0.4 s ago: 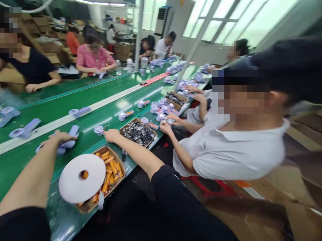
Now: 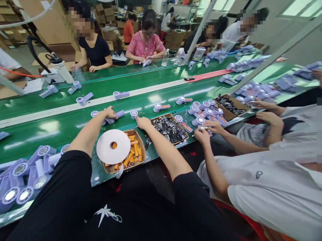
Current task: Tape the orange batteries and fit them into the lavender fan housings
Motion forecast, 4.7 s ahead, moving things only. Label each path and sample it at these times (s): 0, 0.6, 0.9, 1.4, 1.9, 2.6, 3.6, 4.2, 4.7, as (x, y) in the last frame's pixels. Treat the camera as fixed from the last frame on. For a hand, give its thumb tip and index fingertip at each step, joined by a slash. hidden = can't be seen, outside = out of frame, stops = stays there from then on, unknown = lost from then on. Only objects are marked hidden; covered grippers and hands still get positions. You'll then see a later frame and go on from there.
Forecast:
white tape roll: (113, 146) (113, 146) (113, 146) (113, 146) (107, 147) (92, 157) (125, 154) (128, 154) (128, 154)
lavender fan housing: (99, 114) (103, 113) (102, 114) (82, 142) (72, 145) (72, 145) (72, 145) (80, 133) (98, 123)
orange battery: hidden hidden hidden hidden hidden (130, 144) (150, 120) (141, 128) (110, 119)
lavender fan housing: (105, 120) (109, 116) (110, 115) (91, 144) (84, 142) stops
lavender fan housing: (115, 117) (112, 120) (112, 120) (91, 152) hidden hidden (94, 147) stops
left hand: (119, 121)/(116, 117) (116, 122)/(111, 120) (116, 122)/(111, 118) (96, 156)/(92, 152) (107, 165)/(111, 151) (95, 174)/(95, 159) (118, 178)/(121, 158) (86, 139)/(92, 134) (102, 128)/(103, 126)
right hand: (135, 125)/(137, 121) (140, 122)/(139, 121) (141, 121)/(141, 120) (132, 129)/(133, 124) (122, 173)/(125, 173) (122, 147)/(124, 143) (149, 121)/(152, 114) (138, 129)/(144, 122) (109, 120)/(108, 116)

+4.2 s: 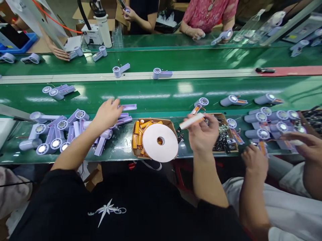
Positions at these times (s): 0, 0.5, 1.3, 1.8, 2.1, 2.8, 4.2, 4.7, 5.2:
lavender fan housing: (122, 108) (134, 100) (136, 100) (137, 101) (141, 101) (145, 100) (153, 100) (158, 101) (162, 101)
orange battery: (192, 122) (147, 98) (141, 101) (141, 102) (146, 103) (149, 102) (157, 103) (166, 101) (166, 99)
left hand: (118, 114)/(125, 110) (132, 105)/(133, 103) (138, 98)/(139, 98) (140, 98)/(141, 98) (142, 98)/(143, 98) (144, 97)/(144, 96) (152, 99)/(153, 99) (157, 99)/(158, 98) (160, 99)/(161, 98)
right hand: (189, 122)/(198, 115) (146, 100)/(145, 94) (141, 104)/(139, 100) (143, 105)/(140, 104) (149, 106)/(148, 104) (153, 100)/(150, 101) (154, 102)/(158, 106) (168, 101)/(171, 106) (164, 99)/(164, 100)

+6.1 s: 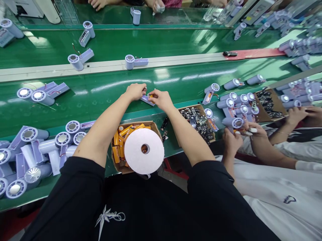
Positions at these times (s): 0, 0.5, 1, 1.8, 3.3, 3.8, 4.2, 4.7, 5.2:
white tape roll: (144, 150) (144, 150) (144, 150) hidden (139, 166) (143, 156) stops
lavender fan housing: (143, 98) (145, 97) (154, 99) (162, 98) stops
orange battery: (152, 96) (154, 98) (156, 99) (168, 102) stops
lavender fan housing: (80, 125) (80, 125) (80, 125) (80, 125) (80, 125) (88, 125) (101, 107) (107, 106) (112, 103)
orange battery: hidden hidden hidden hidden (188, 148) (174, 152) (110, 103) (110, 107) (117, 104)
left hand: (143, 94)/(144, 92) (146, 93)/(148, 92) (154, 99)/(157, 89) unknown
right hand: (148, 99)/(147, 96) (148, 101)/(146, 98) (155, 100)/(159, 97) (133, 167)/(129, 164) (178, 132)/(186, 115) (176, 142)/(183, 130) (116, 107)/(120, 96) (114, 110)/(111, 105) (114, 101)/(115, 102)

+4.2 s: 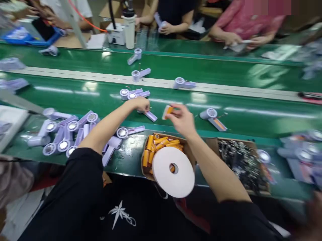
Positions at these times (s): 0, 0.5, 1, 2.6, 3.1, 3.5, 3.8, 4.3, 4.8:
white tape roll: (173, 171) (173, 171) (173, 171) (173, 171) (174, 162) (152, 150) (137, 143) (149, 153) (149, 168)
lavender fan housing: (146, 112) (150, 112) (155, 111) (165, 113) (198, 132) stops
orange battery: (168, 112) (155, 114) (162, 113) (171, 116) (206, 138) stops
orange battery: hidden hidden hidden hidden hidden hidden hidden (185, 159) (182, 166)
left hand: (147, 113)/(147, 113) (153, 108)/(153, 108) (155, 108)/(156, 107) (167, 109)/(167, 108) (156, 175)/(176, 169) unknown
right hand: (165, 116)/(170, 107) (154, 117)/(153, 112) (158, 110)/(158, 111) (173, 117)/(173, 114) (198, 200)/(189, 191) (162, 171)/(158, 166) (176, 141)/(174, 137) (178, 164)/(180, 145) (187, 165)/(188, 149)

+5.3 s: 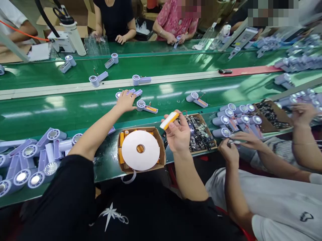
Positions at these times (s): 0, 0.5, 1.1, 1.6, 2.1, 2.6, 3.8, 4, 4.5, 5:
white tape roll: (141, 150) (141, 150) (141, 150) (141, 150) (141, 150) (137, 145) (107, 143) (110, 143) (112, 146) (123, 152)
lavender fan housing: (131, 96) (127, 107) (132, 108) (134, 109) (135, 107) (161, 102) stops
orange battery: (170, 120) (153, 110) (135, 108) (143, 107) (153, 106) (166, 105) stops
left hand: (136, 108)/(137, 100) (126, 112)/(127, 111) (128, 104)/(132, 100) (132, 103)/(135, 101) (136, 102)/(138, 100) (126, 163)/(137, 151) (106, 162)/(109, 147) (107, 162)/(110, 148) (103, 164)/(114, 150) (108, 162)/(127, 158)
right hand: (168, 123)/(173, 110) (151, 114)/(155, 105) (136, 110)/(132, 106) (135, 107)/(135, 107) (138, 111)/(137, 108) (168, 150)/(164, 148) (139, 147)/(130, 146) (130, 165)/(129, 160) (144, 158)/(145, 139) (145, 153)/(141, 143)

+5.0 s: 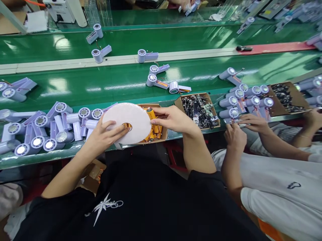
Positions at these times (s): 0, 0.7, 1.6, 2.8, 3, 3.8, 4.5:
white tape roll: (126, 124) (136, 121) (141, 124) (141, 124) (141, 124) (140, 122) (90, 108)
lavender fan housing: (158, 69) (158, 69) (170, 56) (123, 88) (123, 88) (140, 84) (140, 84)
orange battery: (152, 116) (166, 106) (188, 116) (128, 92) (130, 90) (145, 82) (145, 82)
left hand: (113, 132)/(131, 128) (126, 133)/(145, 130) (166, 68)/(167, 62) (127, 86)/(129, 87) (129, 86)/(130, 87) (129, 135)/(140, 127) (106, 133)/(101, 115)
right hand: (148, 121)/(144, 114) (162, 112)/(157, 107) (187, 118)/(193, 115) (127, 95)/(128, 91) (126, 95)/(128, 93) (146, 151)/(145, 149) (132, 152)/(134, 152)

